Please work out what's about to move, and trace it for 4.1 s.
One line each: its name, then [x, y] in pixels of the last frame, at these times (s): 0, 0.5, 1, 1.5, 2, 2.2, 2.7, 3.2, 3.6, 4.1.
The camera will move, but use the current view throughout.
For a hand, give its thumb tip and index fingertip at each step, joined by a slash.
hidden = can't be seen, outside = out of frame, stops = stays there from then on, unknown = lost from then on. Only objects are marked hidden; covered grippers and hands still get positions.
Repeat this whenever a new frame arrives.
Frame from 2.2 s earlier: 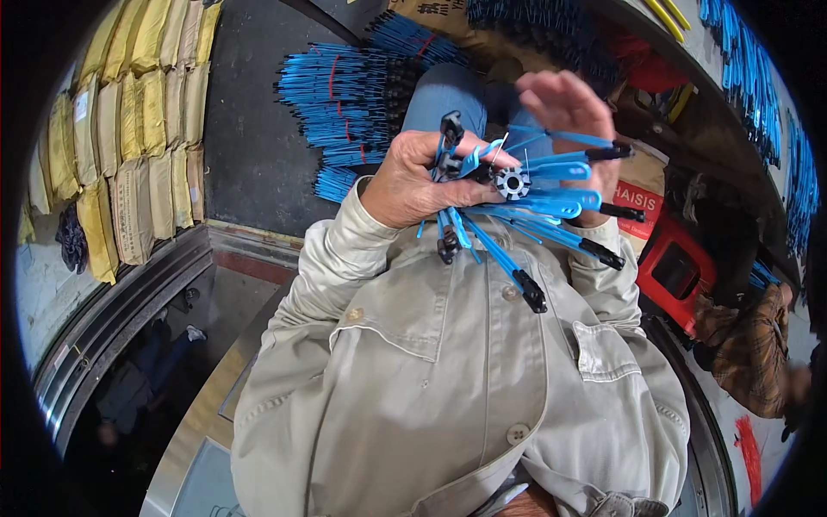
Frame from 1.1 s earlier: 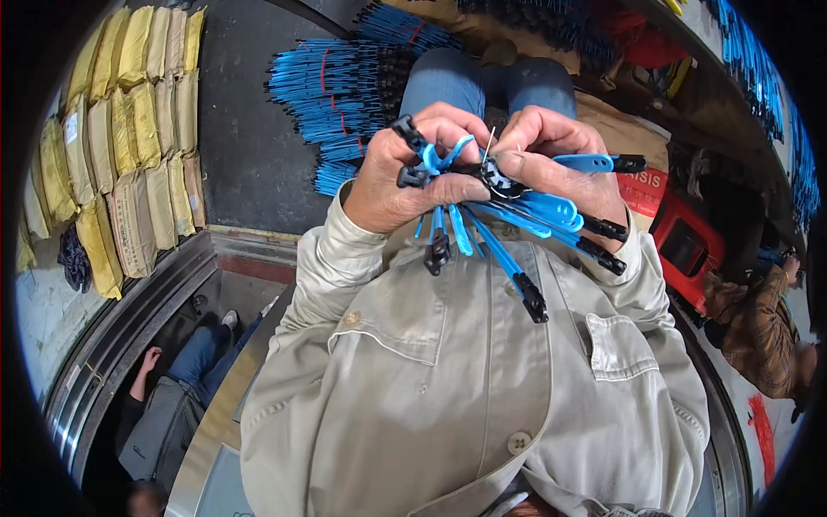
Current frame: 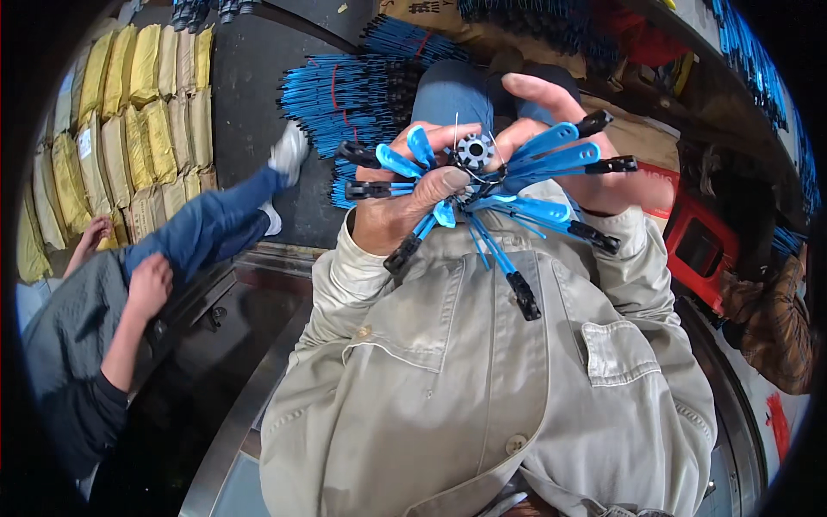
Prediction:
blue umbrella rib assembly with grey hub: [476, 178] [487, 186] [490, 186] [488, 172] [487, 180] [484, 181] [486, 181] [497, 187] [507, 186] [508, 182]
left hand: [468, 180]/[469, 133] [479, 198]/[480, 150] [481, 193]/[482, 154] [476, 181]/[482, 145] [477, 185]/[478, 146] [476, 196]/[482, 153] [474, 202]/[480, 153] [482, 206]/[490, 160] [500, 196]/[505, 152] [500, 194]/[504, 155]
right hand: [584, 157]/[500, 84] [496, 171]/[506, 123] [493, 164]/[506, 114] [493, 191]/[517, 110] [489, 198]/[509, 154] [485, 203]/[508, 157] [486, 202]/[498, 161] [504, 190]/[508, 166] [517, 188]/[523, 158] [510, 202]/[524, 157]

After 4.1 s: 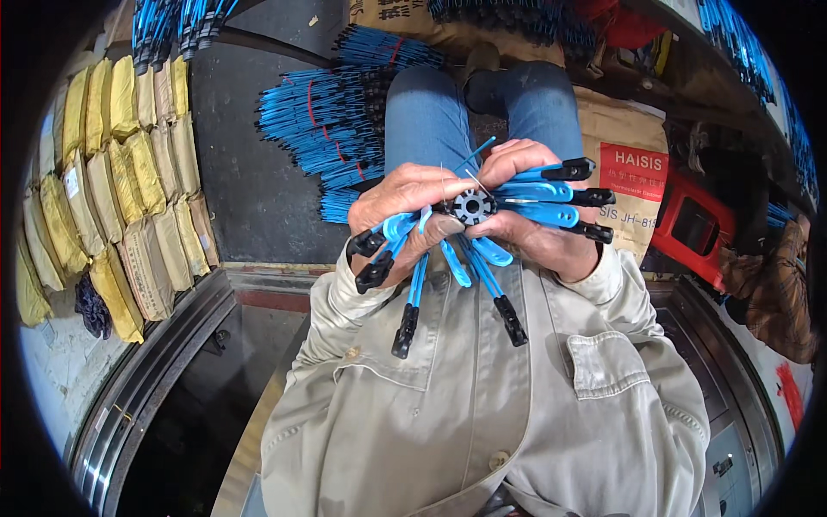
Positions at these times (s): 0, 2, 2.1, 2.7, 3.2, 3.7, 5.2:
blue umbrella rib assembly with grey hub: [473, 215] [467, 222] [467, 220] [426, 136] [350, 140] [399, 194] [419, 246]
left hand: [465, 227]/[467, 186] [441, 226]/[453, 203] [443, 222]/[456, 199] [345, 85]/[353, 75] [378, 200]/[317, 150] [419, 219]/[407, 178] [437, 297]/[437, 236]
right hand: [476, 236]/[488, 186] [479, 254]/[467, 202] [478, 252]/[465, 200] [441, 177]/[437, 121] [363, 151]/[389, 108] [422, 251]/[443, 190] [452, 267]/[445, 252]

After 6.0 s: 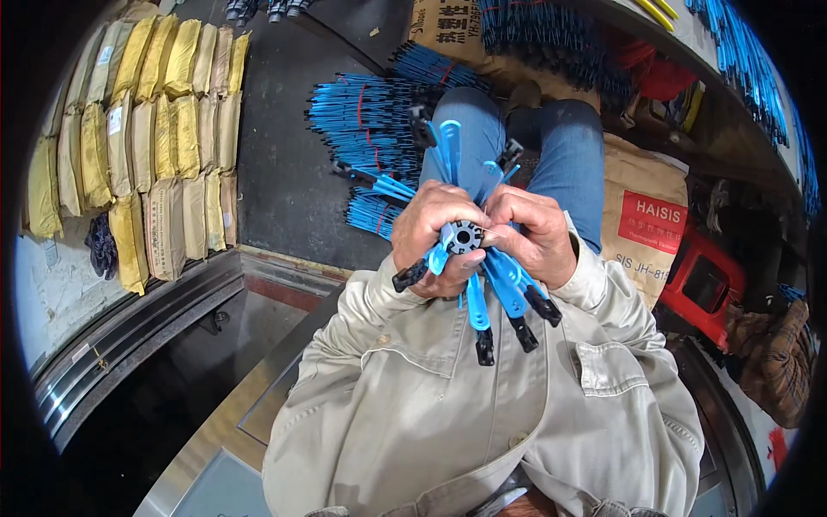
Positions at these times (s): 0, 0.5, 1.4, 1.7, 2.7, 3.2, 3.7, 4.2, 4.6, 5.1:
blue umbrella rib assembly with grey hub: [463, 237] [474, 210] [452, 189] [451, 187] [468, 213] [470, 213] [466, 215] [464, 218] [462, 214] [467, 204]
yellow-handled cutting pliers: [656, 10] [656, 10] outside [602, 106] [551, 214] [547, 216] [544, 221] [545, 232] [543, 230] [538, 204]
left hand: [492, 259]/[477, 214] [515, 233]/[492, 196] [480, 235]/[471, 213] [481, 212]/[478, 189] [500, 243]/[502, 185] [507, 271]/[509, 194] [497, 257]/[499, 184] [488, 279]/[497, 197] [491, 274]/[497, 200] [502, 244]/[483, 182]
right hand: [476, 238]/[494, 232] [490, 208]/[516, 211] outside [599, 131]/[600, 115] [592, 246]/[591, 205] [584, 256]/[571, 220] [575, 231]/[570, 214] [568, 247]/[560, 194] [571, 271]/[552, 227] [559, 222]/[554, 194]

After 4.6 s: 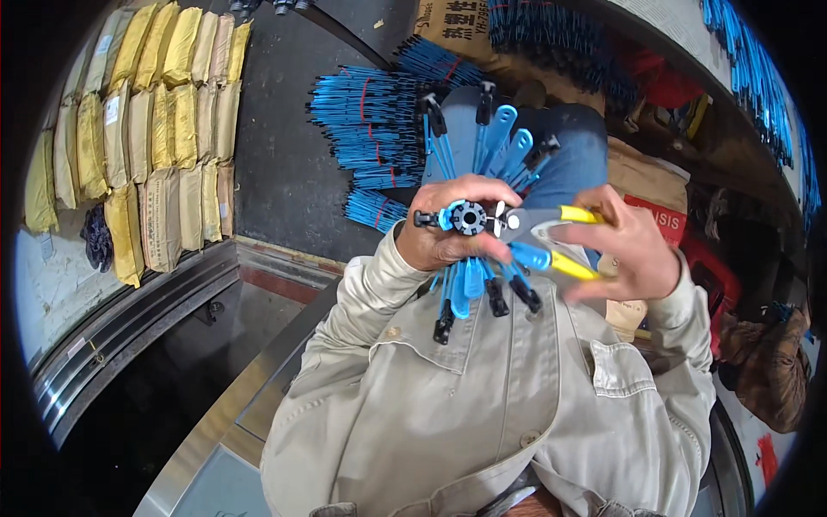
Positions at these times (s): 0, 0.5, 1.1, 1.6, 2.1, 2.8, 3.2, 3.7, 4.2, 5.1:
blue umbrella rib assembly with grey hub: [470, 216] [476, 205] [494, 208] [483, 168] [462, 147] outside outside outside stops
yellow-handled cutting pliers: [552, 235] [546, 208] [587, 213] [570, 182] outside outside stops
left hand: [505, 280]/[512, 206] [517, 250]/[500, 188] [511, 268]/[514, 204] [490, 246]/[494, 173] [435, 189]/[436, 148] unknown
right hand: [581, 278]/[564, 234] [568, 228]/[566, 201] [605, 259]/[612, 231] [587, 231]/[597, 200] [627, 11]/outside outside outside unknown

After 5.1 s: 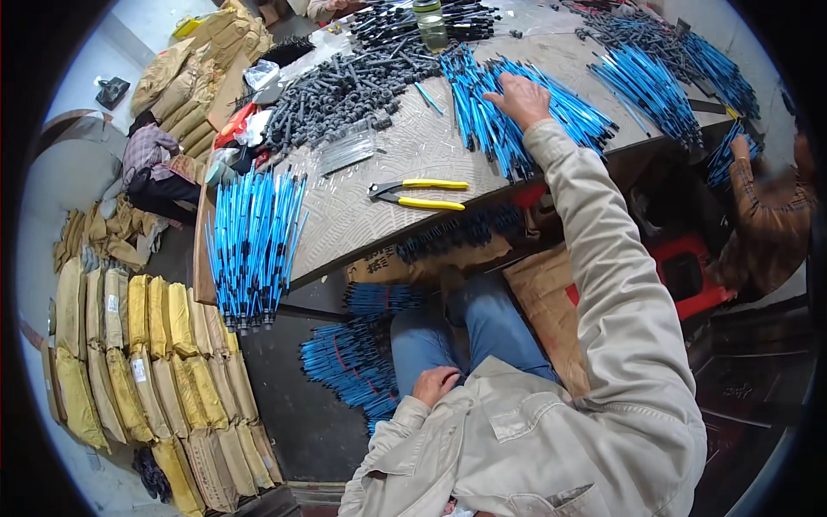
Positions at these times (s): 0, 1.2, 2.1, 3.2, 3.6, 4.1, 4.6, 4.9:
bunch of blue umbrella ribs: hidden [506, 275] [395, 347] [347, 322] [349, 303] [361, 305] [387, 303] [392, 284]
blue umbrella rib with black joints: hidden hidden [504, 96] [351, 306] hidden hidden hidden hidden
blue umbrella rib with black joints: hidden hidden hidden hidden hidden [447, 59] [507, 222] [430, 269]
left hand: [456, 377]/[455, 372] [432, 319]/[421, 284] [343, 325]/[348, 319] [319, 295]/[322, 292] [336, 309]/[351, 301] [378, 318]/[395, 315] [371, 281]/[396, 270] [370, 266]/[390, 247]
right hand: [499, 96]/[506, 95] [539, 268]/[541, 261] [502, 124]/[516, 126] [402, 326]/[406, 320] [426, 100]/[438, 94] [453, 76]/[463, 81] [512, 247]/[521, 240] [455, 301]/[459, 291]

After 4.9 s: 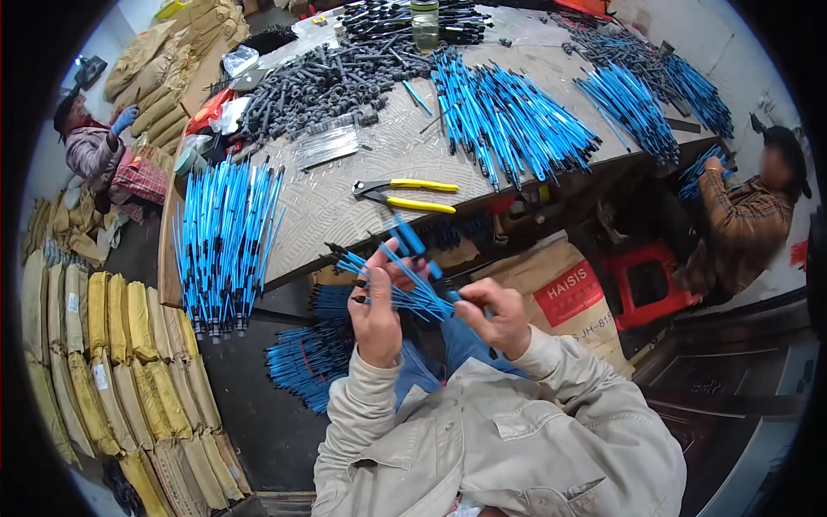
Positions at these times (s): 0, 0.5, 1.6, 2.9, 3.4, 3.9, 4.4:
bunch of blue umbrella ribs: [394, 287] [385, 300] [383, 325] [376, 289] [345, 296] [334, 326] [338, 318]
blue umbrella rib with black joints: hidden hidden [435, 139] [395, 273] [342, 276] hidden hidden
blue umbrella rib with black joints: hidden hidden hidden hidden [432, 114] [362, 162] [364, 307]
left hand: [372, 267]/[391, 246] [357, 275]/[377, 271] [373, 302]/[391, 294] [345, 256]/[353, 242] [325, 282]/[335, 269] [319, 300]/[328, 285] [322, 289]/[318, 283]
right hand: [460, 306]/[464, 296] [458, 93]/[469, 94] [445, 145]/[452, 138] [435, 298]/[437, 290] [432, 99]/[445, 99] [406, 208]/[410, 206] [405, 338]/[403, 330]

